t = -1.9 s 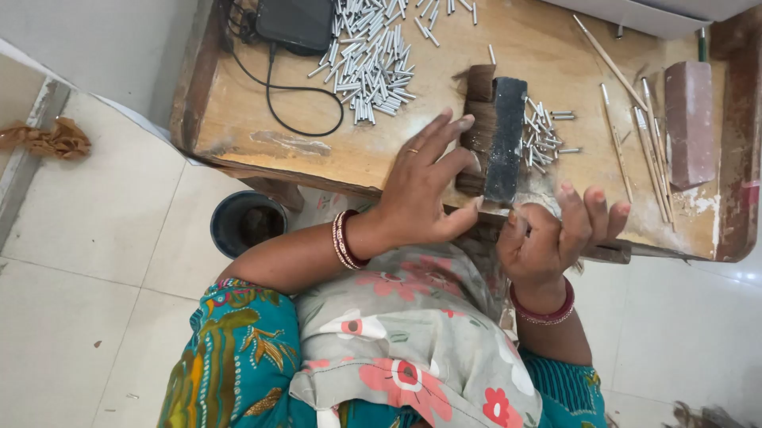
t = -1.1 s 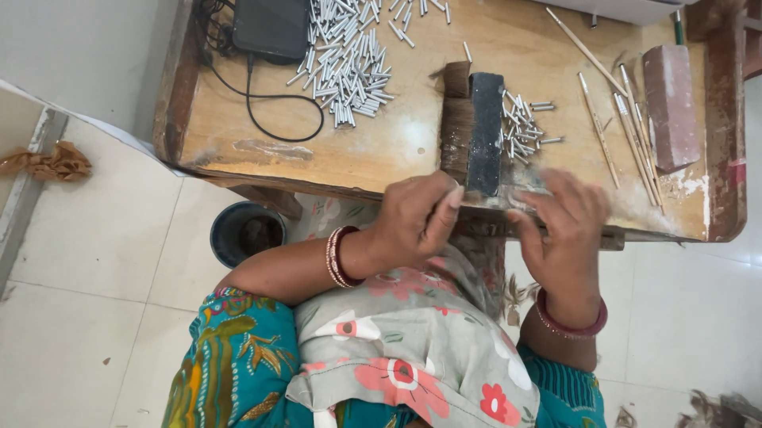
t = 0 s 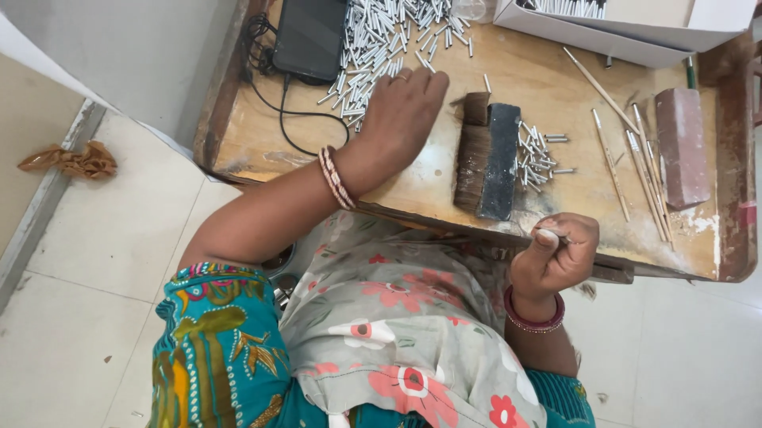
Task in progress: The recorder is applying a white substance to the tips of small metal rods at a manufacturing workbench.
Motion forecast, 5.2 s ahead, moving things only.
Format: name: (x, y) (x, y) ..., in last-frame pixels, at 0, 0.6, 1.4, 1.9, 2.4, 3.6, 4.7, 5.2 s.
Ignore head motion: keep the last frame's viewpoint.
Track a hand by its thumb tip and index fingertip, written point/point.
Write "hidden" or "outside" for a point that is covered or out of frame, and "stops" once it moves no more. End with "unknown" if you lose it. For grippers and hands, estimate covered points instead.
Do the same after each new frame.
small silver metal tube: hidden (525, 224) (517, 230) (517, 234) (512, 241) hidden hidden hidden
left hand: (424, 103)/(432, 94) (508, 212)/(513, 211) (502, 223)/(506, 221) (501, 228)/(508, 225) (499, 234)/(502, 233) (471, 196)/(461, 139) (471, 207)/(469, 180) (500, 232)/(488, 233)
right hand: (547, 231)/(550, 227) (543, 242)/(546, 232) (531, 231)/(540, 235) (514, 234)/(532, 234) (515, 230)/(526, 244) (490, 211)/(505, 202) (517, 220)/(528, 218) (506, 233)/(510, 227)

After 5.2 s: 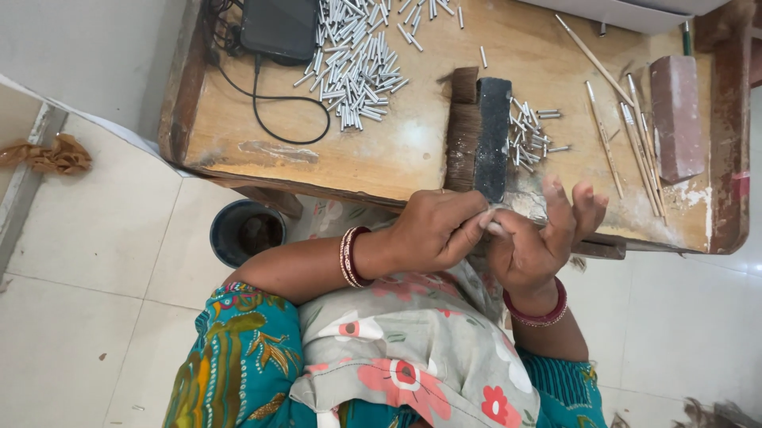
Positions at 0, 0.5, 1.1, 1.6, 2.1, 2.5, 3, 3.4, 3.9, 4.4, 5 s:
small silver metal tube: hidden hidden hidden hidden (512, 208) (508, 216) (509, 223) (503, 226) (500, 205) hidden hidden
small tuft of brown bristles: (492, 213) (521, 216) (559, 219) (541, 220) (540, 230) hidden hidden hidden hidden hidden hidden
left hand: (488, 220)/(475, 221) (487, 215)/(481, 219) (402, 78)/(408, 66) (501, 196)/(510, 186) (494, 196)/(502, 196) (497, 216)/(499, 211) (490, 218)/(495, 214) (487, 222)/(497, 217) (481, 202)/(487, 188) (489, 199)/(473, 128) (441, 195)/(445, 164)
right hand: (495, 219)/(498, 212) (484, 235)/(499, 205) (545, 213)/(547, 203) (523, 220)/(526, 210) (525, 227)/(533, 216) (505, 224)/(527, 225) (507, 225)/(527, 223) (507, 216)/(517, 226) (511, 195)/(520, 202) (488, 193)/(502, 183) (459, 189)/(463, 192)

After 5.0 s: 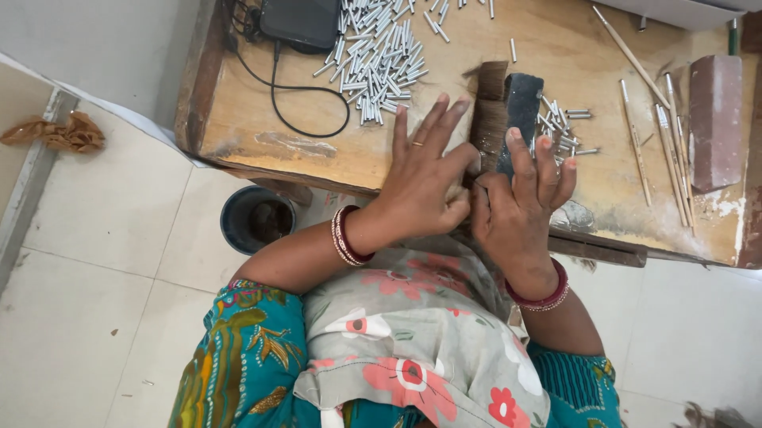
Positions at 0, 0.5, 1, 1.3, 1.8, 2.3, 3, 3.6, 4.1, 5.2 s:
small silver metal tube: hidden hidden hidden hidden hidden hidden (536, 207) (531, 216) (531, 231) hidden
small tuft of brown bristles: hidden (530, 201) (518, 217) (535, 220) (566, 225) (598, 231) (573, 231) hidden hidden hidden
left hand: (462, 190)/(469, 158) (466, 191)/(465, 176) (509, 218)/(501, 215) (484, 199)/(480, 198) (507, 214)/(498, 217) (424, 53)/(426, 40) (519, 194)/(521, 194) (513, 216)/(519, 206) (515, 226)/(513, 225) (491, 185)/(482, 121)
right hand: (481, 184)/(484, 188) (515, 189)/(523, 187) (516, 220)/(521, 212) (549, 221)/(548, 220) (509, 208)/(518, 212) (585, 220)/(586, 215) (554, 229)/(553, 215) (518, 228)/(556, 219) (532, 223)/(546, 228) (497, 199)/(512, 189)

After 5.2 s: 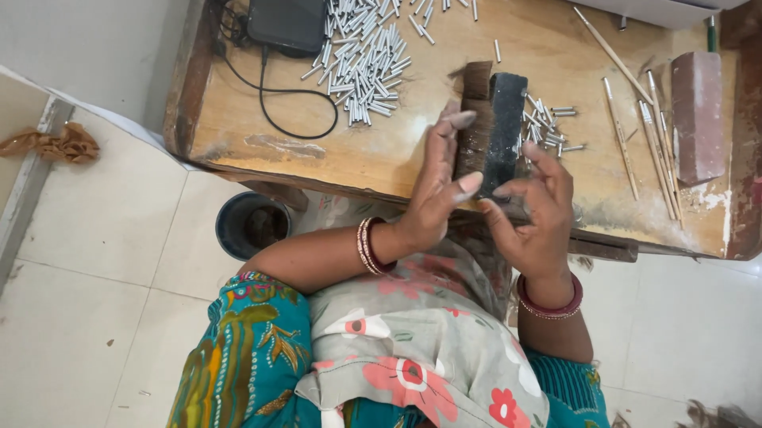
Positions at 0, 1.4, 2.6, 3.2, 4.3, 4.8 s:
left hand: (479, 184)/(469, 121) (499, 211)/(484, 212) (380, 117)/(389, 107) (499, 197)/(510, 190) (499, 219)/(506, 211) (497, 226)/(504, 220)
right hand: (486, 198)/(500, 187) (508, 217)/(516, 214) (539, 205)/(542, 206) (529, 220)/(530, 209) (499, 231)/(537, 214) (517, 227)/(532, 226)

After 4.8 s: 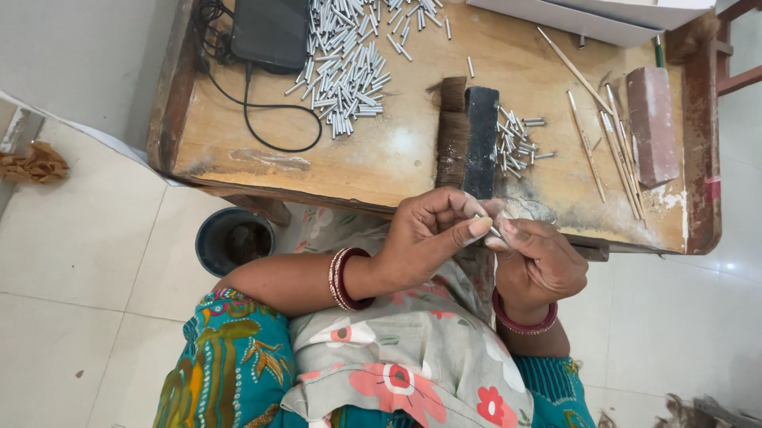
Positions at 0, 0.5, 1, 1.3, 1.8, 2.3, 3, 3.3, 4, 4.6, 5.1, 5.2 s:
small silver metal tube: hidden hidden hidden hidden hidden hidden hidden hidden (498, 213) (493, 225) (492, 231) (492, 233)
small tuft of brown bristles: hidden hidden hidden hidden hidden (497, 225) (526, 230) (540, 232) (533, 228) hidden hidden hidden
left hand: (477, 227)/(483, 221) (474, 226)/(481, 219) (477, 209)/(468, 136) (425, 165)/(399, 111) (442, 202)/(439, 183) (459, 209)/(452, 186) (471, 225)/(466, 221) (363, 108)/(365, 102) (484, 203)/(488, 202) (478, 222)/(484, 214) (474, 224)/(478, 220) (475, 226)/(480, 223)
right hand: (495, 227)/(509, 225) (499, 218)/(501, 221) (478, 201)/(491, 191) (458, 197)/(467, 188) (455, 191)/(461, 188) (487, 213)/(498, 211) (483, 221)/(491, 224) (526, 222)/(531, 217) (520, 234)/(518, 218) (488, 229)/(504, 230) (493, 231)/(513, 229) (500, 228)/(509, 232)

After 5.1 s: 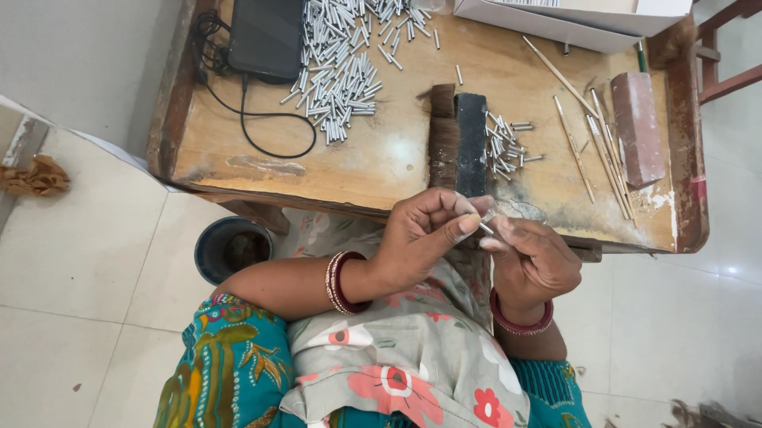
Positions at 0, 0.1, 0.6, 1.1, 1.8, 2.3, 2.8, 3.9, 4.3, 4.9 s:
small tuft of brown bristles: hidden hidden hidden hidden hidden hidden (486, 228) (514, 223) (525, 221) (531, 229)
left hand: (468, 221)/(472, 218) (470, 224)/(474, 221) (467, 229)/(470, 226) (454, 197)/(447, 127) (408, 179)/(400, 124) (435, 209)/(432, 194) (456, 212)/(448, 190) (461, 219)/(456, 225) (366, 108)/(367, 105) (360, 100)/(358, 91)
right hand: (487, 229)/(506, 225) (494, 225)/(502, 229) (485, 224)/(496, 231) (509, 175)/(520, 168) (456, 201)/(467, 194) (448, 197)/(453, 198) (480, 219)/(490, 218) (461, 225)/(474, 219) (509, 214)/(514, 211) (514, 221)/(520, 214)

